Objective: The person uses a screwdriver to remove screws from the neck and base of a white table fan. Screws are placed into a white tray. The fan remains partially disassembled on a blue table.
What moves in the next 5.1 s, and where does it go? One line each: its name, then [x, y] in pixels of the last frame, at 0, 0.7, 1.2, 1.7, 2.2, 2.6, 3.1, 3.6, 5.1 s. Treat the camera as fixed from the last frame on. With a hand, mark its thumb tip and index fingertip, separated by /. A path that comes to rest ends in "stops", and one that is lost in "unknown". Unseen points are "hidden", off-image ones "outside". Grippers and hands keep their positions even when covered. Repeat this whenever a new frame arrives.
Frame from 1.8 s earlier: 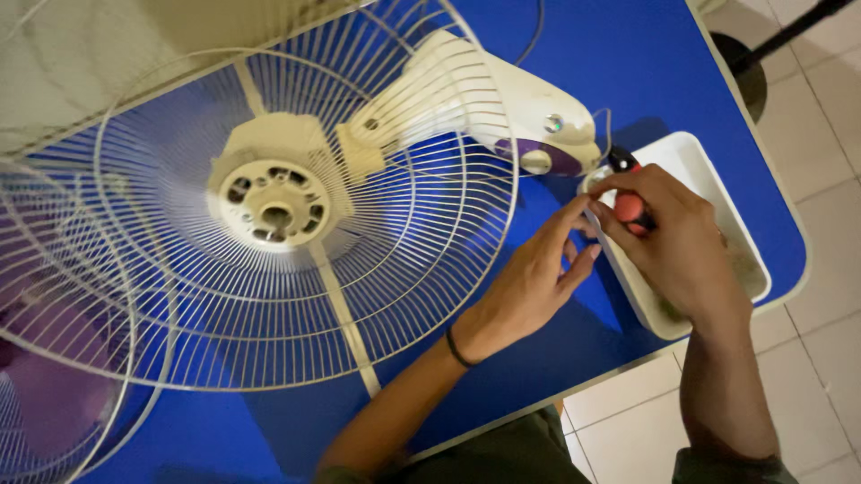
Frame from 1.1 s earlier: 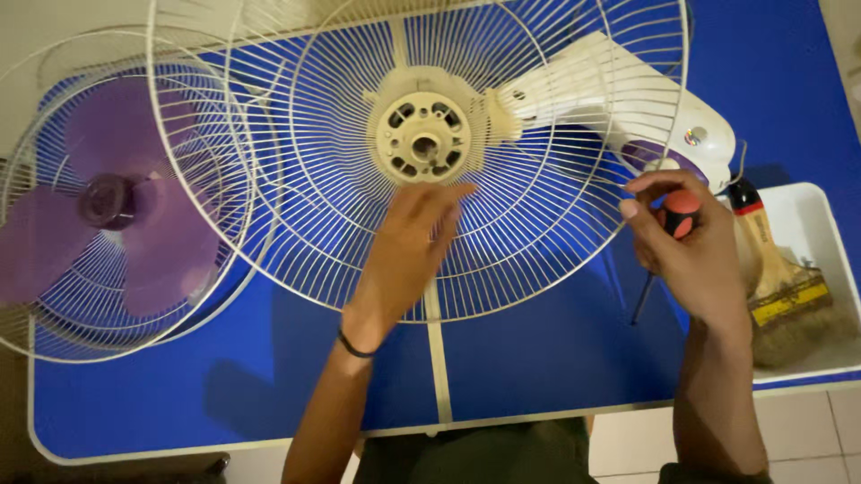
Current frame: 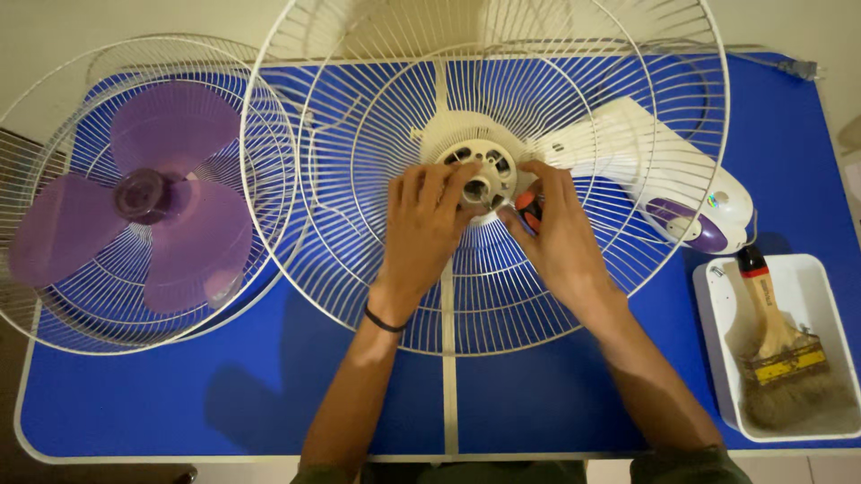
red and black screwdriver: [531, 212] [531, 213] [526, 208] [527, 206] [529, 213] [546, 216] [675, 242] [696, 280] [723, 169]
white fan body with rear wire guard: [500, 164] [500, 170] [503, 166] [503, 163] [501, 165] [497, 156] [479, 157] [495, 162] [481, 135]
left hand: [484, 210]/[476, 163] [500, 230]/[488, 181] [496, 217]/[485, 192] [498, 219]/[488, 198] [493, 214]/[484, 194] [476, 198]/[475, 177] [452, 200]/[447, 180] [307, 235]/[263, 213] [298, 225]/[295, 193]
right hand: [501, 214]/[525, 162] [504, 222]/[511, 186] [503, 218]/[517, 187] [503, 217]/[522, 187] [497, 216]/[517, 187] [509, 217]/[522, 185] [626, 231]/[645, 209] [670, 262]/[665, 273] [707, 109]/[705, 129]

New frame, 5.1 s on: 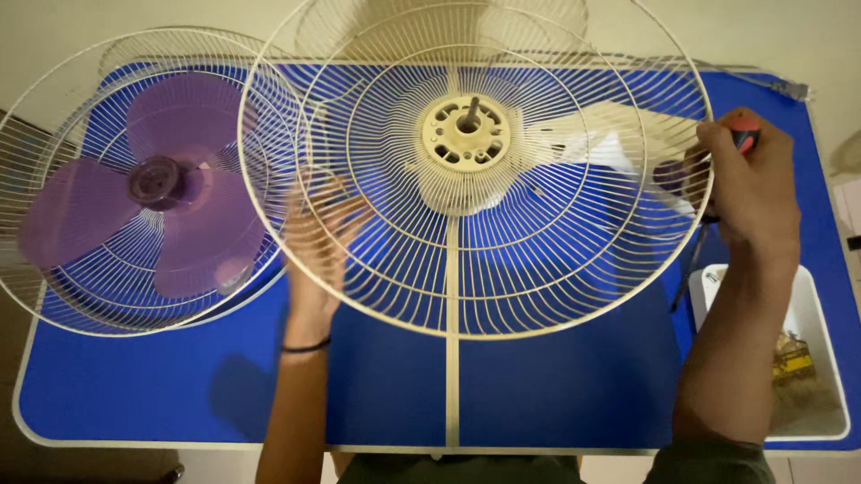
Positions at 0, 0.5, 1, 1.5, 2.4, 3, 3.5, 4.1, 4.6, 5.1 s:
red and black screwdriver: [720, 181] [735, 178] [785, 223] [817, 212] [794, 218] [733, 223] [735, 232] [704, 242] [692, 241] [754, 277]
white fan body with rear wire guard: [494, 141] [498, 147] [497, 133] [490, 150] [493, 163] [496, 166] [509, 161] [510, 155] [506, 143] [505, 144]
left hand: [311, 219]/[308, 189] [408, 251]/[406, 230] [408, 249]/[406, 230] [410, 243]/[404, 225] [454, 195]/[450, 167] [458, 195]/[455, 168] [476, 194]/[406, 160] [517, 197]/[534, 174] [515, 197]/[555, 170] [516, 192]/[547, 170]
right hand: [706, 126]/[704, 144] [718, 116]/[715, 149] [752, 183]/[789, 183] [790, 174]/[804, 183] [814, 146]/[836, 143] [760, 180]/[734, 154] [774, 168]/[743, 155] [734, 175]/[703, 173] [724, 169]/[690, 173] [784, 245]/[825, 235]

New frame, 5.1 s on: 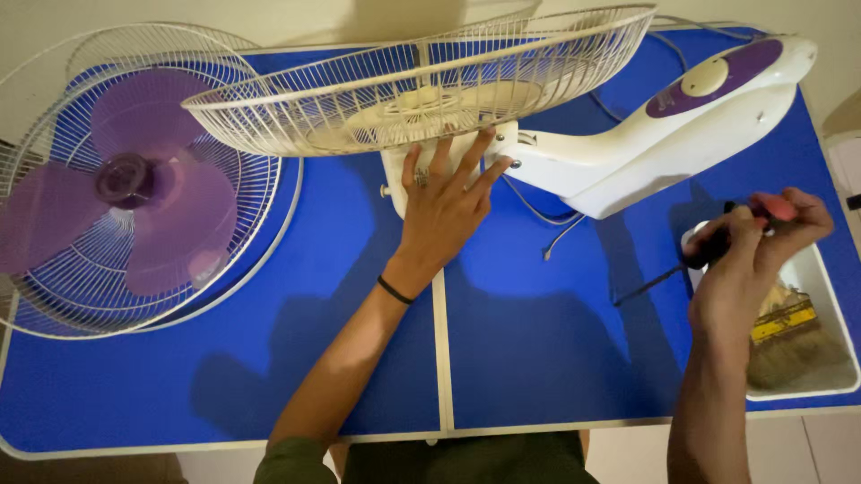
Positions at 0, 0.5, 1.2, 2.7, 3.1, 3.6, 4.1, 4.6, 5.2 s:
red and black screwdriver: [713, 246] [508, 264] [499, 259] [497, 251] [499, 244] stops
left hand: [482, 178]/[509, 155] [494, 246]/[514, 247] [501, 263]/[505, 252] [513, 307]/[504, 246] [510, 329]/[481, 273] [494, 290]/[500, 276] [497, 256]/[501, 266] [489, 247]/[505, 254] [500, 273]/[506, 264]
right hand: [738, 212]/[775, 199] [490, 347]/[473, 337] [514, 195]/[492, 219] [499, 175]/[494, 205] [508, 167]/[497, 195] [509, 167]/[499, 193] [538, 193]/[507, 211] [513, 175]/[493, 183] [507, 178]/[495, 192]

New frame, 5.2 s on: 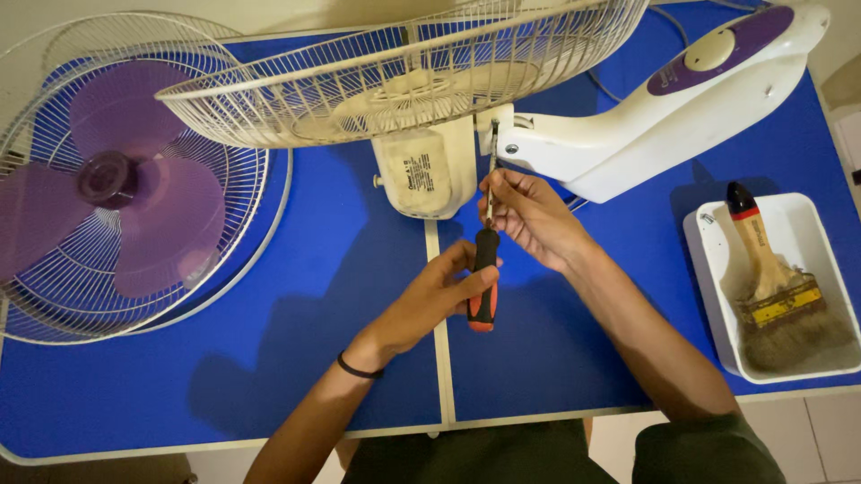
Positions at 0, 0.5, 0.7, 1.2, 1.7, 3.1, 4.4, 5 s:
red and black screwdriver: [487, 238] [487, 240] [485, 245] [484, 246] [490, 243] [491, 244] [494, 246] [509, 242]
left hand: [490, 274]/[497, 264] [481, 267]/[506, 265] [487, 265]/[475, 283] [496, 265]/[463, 276] [506, 269]/[485, 266] [479, 287]/[489, 280] [494, 298]/[512, 275] [517, 306]/[511, 295]
right hand: [496, 175]/[484, 190] [497, 167]/[479, 178] [497, 173]/[485, 187] [495, 178]/[484, 191] [494, 172]/[490, 183] [500, 162]/[479, 182] [503, 161]/[489, 180] [506, 156]/[497, 176]

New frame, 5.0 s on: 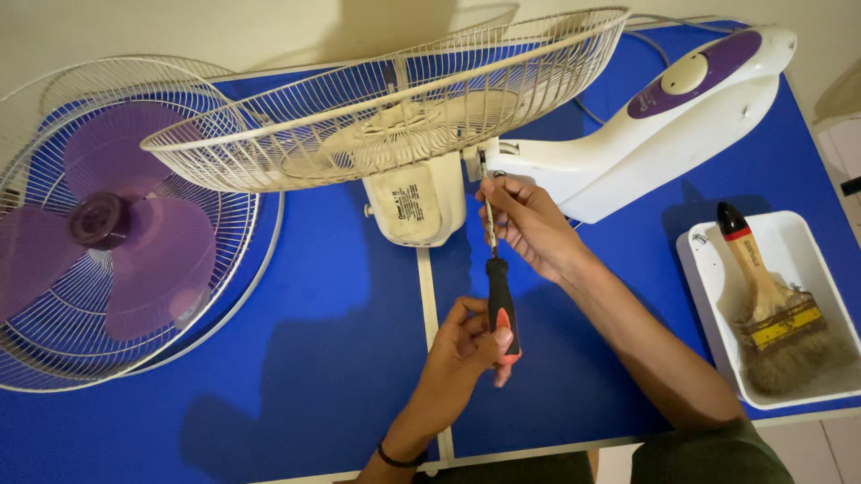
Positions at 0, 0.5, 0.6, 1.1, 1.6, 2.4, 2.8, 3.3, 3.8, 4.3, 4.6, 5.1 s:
red and black screwdriver: [496, 268] [493, 267] [492, 267] [488, 264] [491, 262] [479, 266] [476, 270] [487, 272] [483, 275] [477, 278] [477, 276] [488, 272]
left hand: [508, 331]/[501, 320] [479, 323]/[521, 305] [484, 328]/[515, 306] [475, 314]/[525, 302] [475, 314]/[514, 303] [460, 311]/[514, 293] [466, 306]/[509, 309] [485, 322]/[503, 318] [491, 325]/[512, 309] [500, 324]/[514, 313] [462, 315]/[518, 314] [476, 326]/[519, 309]
right hand: [490, 183]/[482, 202] [490, 181]/[471, 193] [489, 183]/[470, 192] [490, 184]/[476, 191] [490, 178]/[478, 189] [487, 185]/[466, 192] [485, 189]/[470, 199] stops

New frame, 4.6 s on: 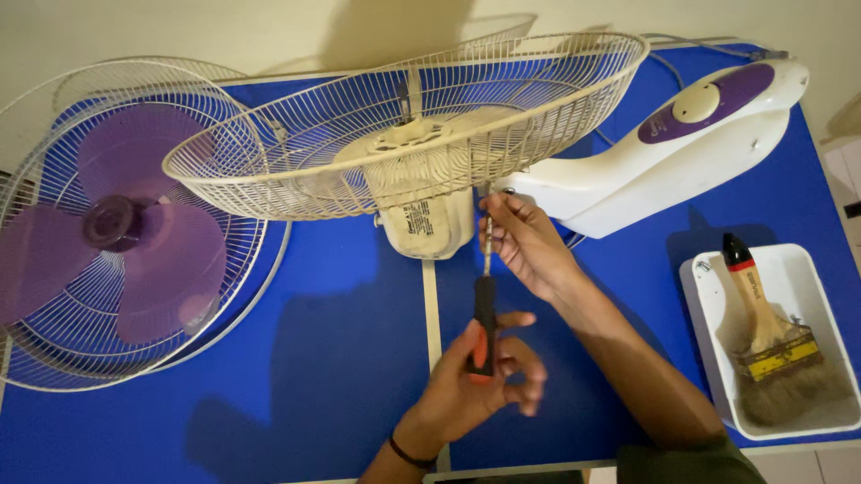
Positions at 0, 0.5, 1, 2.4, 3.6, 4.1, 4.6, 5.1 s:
left hand: [470, 324]/[525, 325] [484, 336]/[527, 320] [495, 337]/[529, 313] [512, 351]/[524, 305] [514, 356]/[520, 302] [510, 348]/[519, 302] [502, 348]/[515, 304] [493, 332]/[521, 298]

